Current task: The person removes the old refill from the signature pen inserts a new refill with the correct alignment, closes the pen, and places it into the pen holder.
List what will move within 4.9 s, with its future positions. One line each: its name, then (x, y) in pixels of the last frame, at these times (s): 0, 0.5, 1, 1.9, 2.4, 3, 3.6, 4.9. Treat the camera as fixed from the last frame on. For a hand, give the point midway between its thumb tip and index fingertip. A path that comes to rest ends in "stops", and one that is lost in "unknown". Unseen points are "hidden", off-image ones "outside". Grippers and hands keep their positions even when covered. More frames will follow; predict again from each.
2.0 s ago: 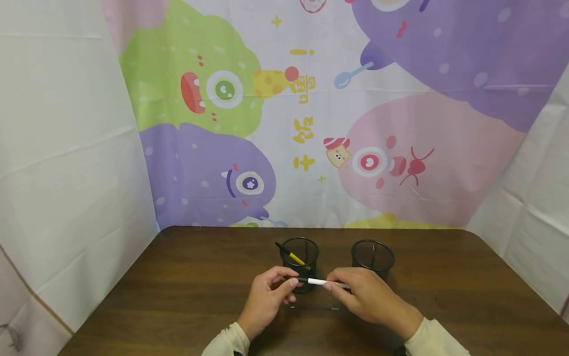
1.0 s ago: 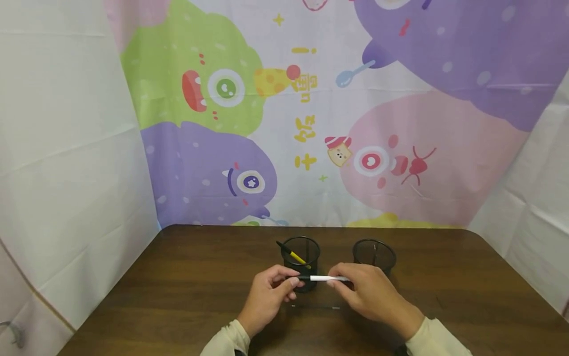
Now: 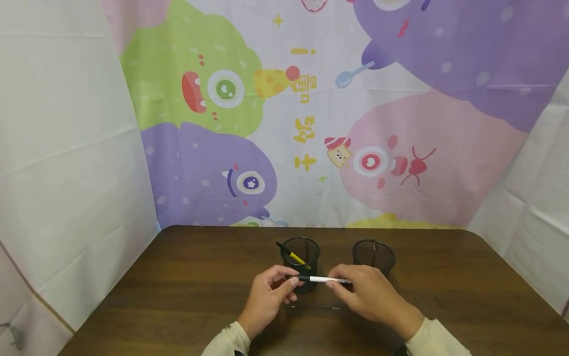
white and black pen: (317, 279) (316, 279) (316, 279) (314, 287) (314, 291) (315, 297) (315, 294) (305, 284)
left hand: (296, 272) (295, 273) (295, 273) (305, 283) (310, 288) (314, 291) (311, 292) (301, 283)
right hand: (324, 278) (326, 277) (324, 278) (323, 279) (321, 283) (316, 288) (318, 281) (321, 264)

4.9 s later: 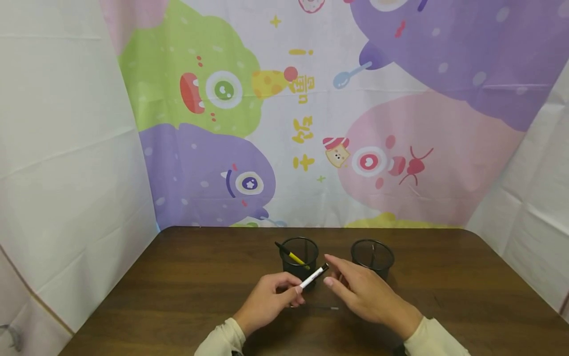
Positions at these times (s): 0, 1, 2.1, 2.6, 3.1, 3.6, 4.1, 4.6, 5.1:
white and black pen: (304, 284) (289, 266) (282, 255) (284, 255) (289, 255) (293, 258) stops
left hand: (300, 283) (285, 268) (277, 253) (279, 252) (284, 250) (287, 250) (290, 255) (289, 255) (287, 250)
right hand: (320, 264) (319, 267) (316, 269) (316, 274) (318, 281) stops

